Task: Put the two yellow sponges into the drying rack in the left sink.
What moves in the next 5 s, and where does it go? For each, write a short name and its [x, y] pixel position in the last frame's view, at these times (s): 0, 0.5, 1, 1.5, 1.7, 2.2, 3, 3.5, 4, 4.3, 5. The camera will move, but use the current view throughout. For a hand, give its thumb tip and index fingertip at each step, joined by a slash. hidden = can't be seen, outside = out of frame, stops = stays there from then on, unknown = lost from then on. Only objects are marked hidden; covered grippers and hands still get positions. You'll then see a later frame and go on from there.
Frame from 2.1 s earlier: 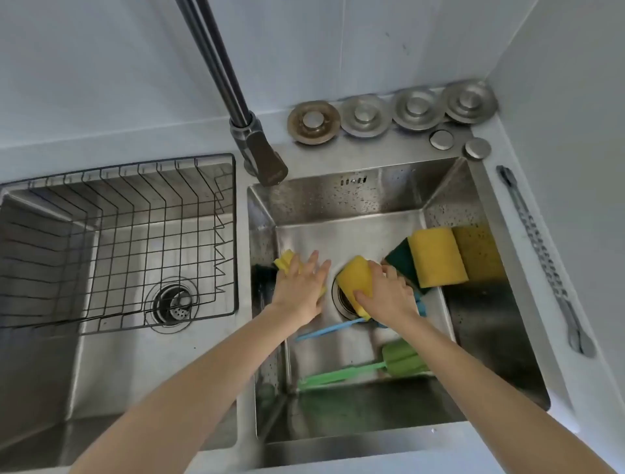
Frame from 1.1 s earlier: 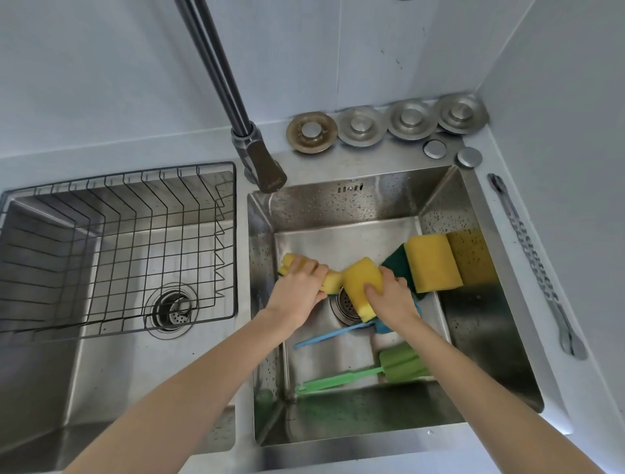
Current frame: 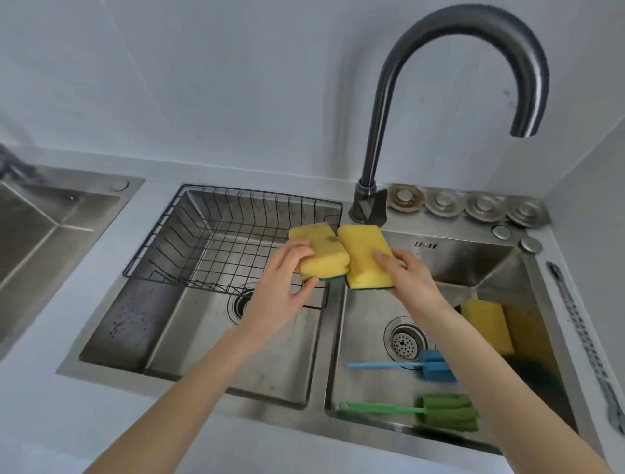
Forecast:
yellow sponge with dark stain: [319, 251] [261, 241] [256, 232] [257, 235] [258, 238] [259, 240] [276, 236] [274, 236] [275, 236] [272, 233] [271, 233]
bright yellow sponge: [366, 256] [309, 247] [300, 238] [293, 241] [292, 243] [289, 243] [307, 240] [306, 240] stops
left hand: [316, 278]/[312, 253] [253, 264]/[252, 248] [245, 247]/[245, 235] [245, 249]/[246, 237] [245, 251]/[247, 239] [252, 253]/[250, 228] [267, 248]/[266, 225] [262, 247]/[263, 225] [267, 247]/[265, 224] [268, 247]/[266, 223] [323, 261]/[327, 232]
right hand: [371, 248]/[379, 247] [305, 243]/[322, 239] [294, 230]/[313, 231] [286, 235]/[304, 230] [286, 239]/[304, 232] [266, 258]/[287, 224] [297, 256]/[299, 224] [299, 258]/[298, 221] [293, 247]/[298, 222] [285, 250]/[297, 220] [347, 274]/[369, 244]

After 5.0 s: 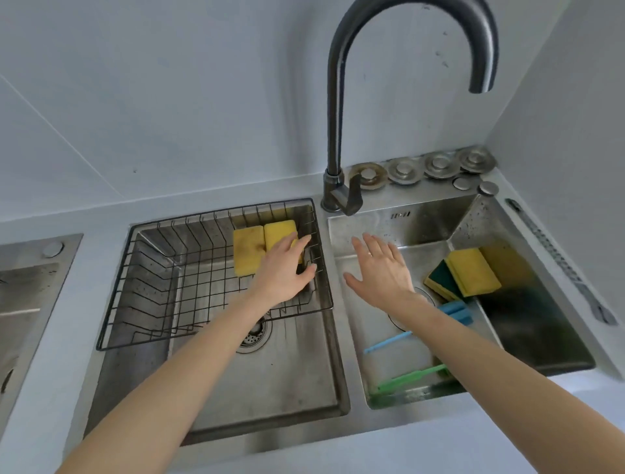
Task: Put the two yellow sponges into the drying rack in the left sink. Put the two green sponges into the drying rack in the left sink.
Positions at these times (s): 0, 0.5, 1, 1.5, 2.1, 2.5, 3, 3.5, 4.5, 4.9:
dull yellow sponge with green pad: [442, 281] [442, 281] [442, 281] [442, 281] [440, 276] [440, 284] [438, 286] [435, 266] [301, 266] [223, 275]
yellow sponge with green pad: [473, 271] [473, 271] [473, 271] [473, 271] [463, 266] [461, 270] [459, 270] [454, 248] [334, 264] [259, 270]
left hand: [319, 263]/[312, 232] [424, 283]/[415, 250] [455, 291]/[442, 262] [446, 287]/[431, 264] [444, 279]/[435, 279] [443, 288]/[433, 290] [436, 281]/[436, 285] [432, 251]/[430, 256] [309, 278]/[288, 244] [225, 288]/[210, 258]
right hand: [346, 267]/[356, 231] [454, 291]/[466, 255] [482, 294]/[493, 260] [468, 285]/[484, 259] [458, 312]/[475, 288] [461, 320]/[474, 290] [459, 284]/[470, 267] [450, 267]/[465, 237] [339, 265]/[341, 249] [254, 277]/[271, 251]

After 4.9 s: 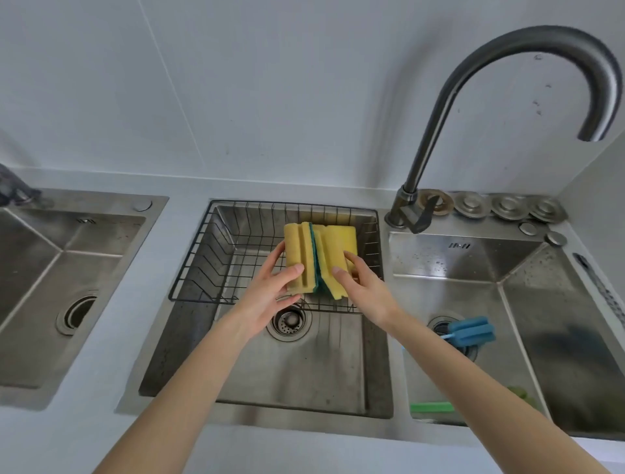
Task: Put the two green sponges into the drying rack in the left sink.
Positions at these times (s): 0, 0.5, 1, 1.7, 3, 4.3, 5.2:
dull yellow sponge with green pad: [301, 257] [242, 246] [240, 234] [240, 240] [251, 243] stops
yellow sponge with green pad: [331, 261] [293, 247] [282, 239] [276, 242] [283, 248] [278, 241] [279, 241]
left hand: [305, 267]/[292, 239] [243, 244]/[232, 230] [250, 236]/[229, 217] [252, 244]/[232, 225] [252, 255]/[249, 229] [265, 252]/[253, 224] [344, 277]/[338, 237]
right hand: [331, 264]/[344, 247] [283, 251]/[303, 235] [269, 252]/[288, 229] [264, 253]/[280, 234] [283, 280]/[286, 250] [290, 257]/[288, 228] [378, 286]/[383, 251]

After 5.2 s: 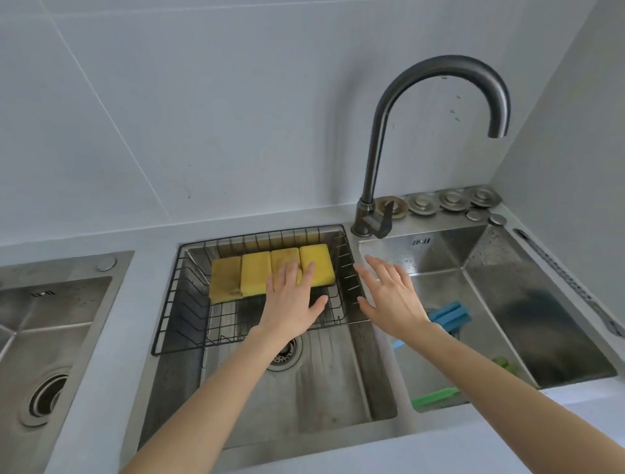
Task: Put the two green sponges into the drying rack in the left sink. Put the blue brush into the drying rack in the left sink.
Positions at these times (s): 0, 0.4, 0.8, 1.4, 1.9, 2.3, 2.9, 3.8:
blue sponge brush: [436, 324] [436, 324] [436, 324] [436, 324] [429, 324] [431, 327] [449, 305] [437, 290]
left hand: [326, 291]/[313, 255] [390, 298]/[375, 265] [423, 305]/[411, 276] [430, 324]/[416, 304] [416, 342]/[404, 331] [411, 344]/[406, 337] [420, 304]/[420, 305] [422, 279]/[423, 273]
right hand: [359, 293]/[356, 260] [421, 307]/[417, 274] [451, 310]/[443, 279] [455, 321]/[441, 292] [452, 319]/[431, 298] [456, 319]/[434, 302] [468, 310]/[455, 288] [435, 291]/[425, 289]

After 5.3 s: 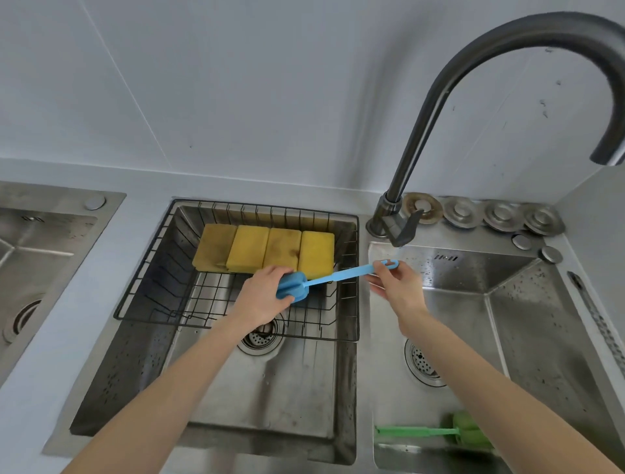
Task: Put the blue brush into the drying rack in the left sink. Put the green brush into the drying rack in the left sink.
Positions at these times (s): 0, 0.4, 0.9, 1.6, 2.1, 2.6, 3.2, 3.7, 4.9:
green sponge brush: [441, 431] [441, 431] [441, 431] [441, 431] [441, 431] [443, 430] [447, 417] [443, 381] [377, 326]
left hand: [295, 293]/[292, 265] [296, 291]/[293, 265] [298, 297]/[291, 265] [381, 322]/[382, 292] [439, 389]/[441, 362] [430, 429]/[425, 413] [426, 416]/[424, 407] [412, 379]/[411, 375] [336, 304]/[340, 301]
right hand: [377, 261]/[376, 262] [374, 265]/[375, 267] [376, 275]/[388, 268] [431, 349]/[424, 332] [465, 407]/[455, 376] [468, 439]/[454, 407] [481, 418]/[457, 388] [489, 385]/[466, 352] [414, 350]/[405, 311]

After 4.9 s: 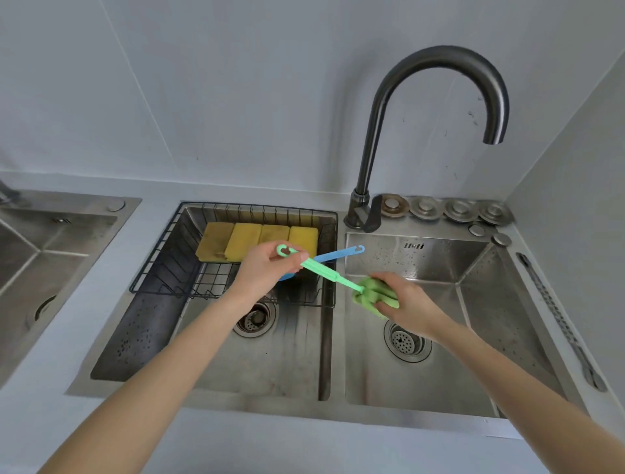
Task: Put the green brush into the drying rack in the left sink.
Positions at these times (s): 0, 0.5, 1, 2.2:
green sponge brush: [342, 280] [315, 255] [318, 251] [310, 273]
left hand: [305, 255]/[308, 252] [295, 216]/[299, 212] [309, 283]/[300, 247] [273, 279]/[277, 262]
right hand: [373, 301]/[367, 273] [307, 250]/[303, 241] [316, 230]/[314, 230] [350, 264]/[353, 262]

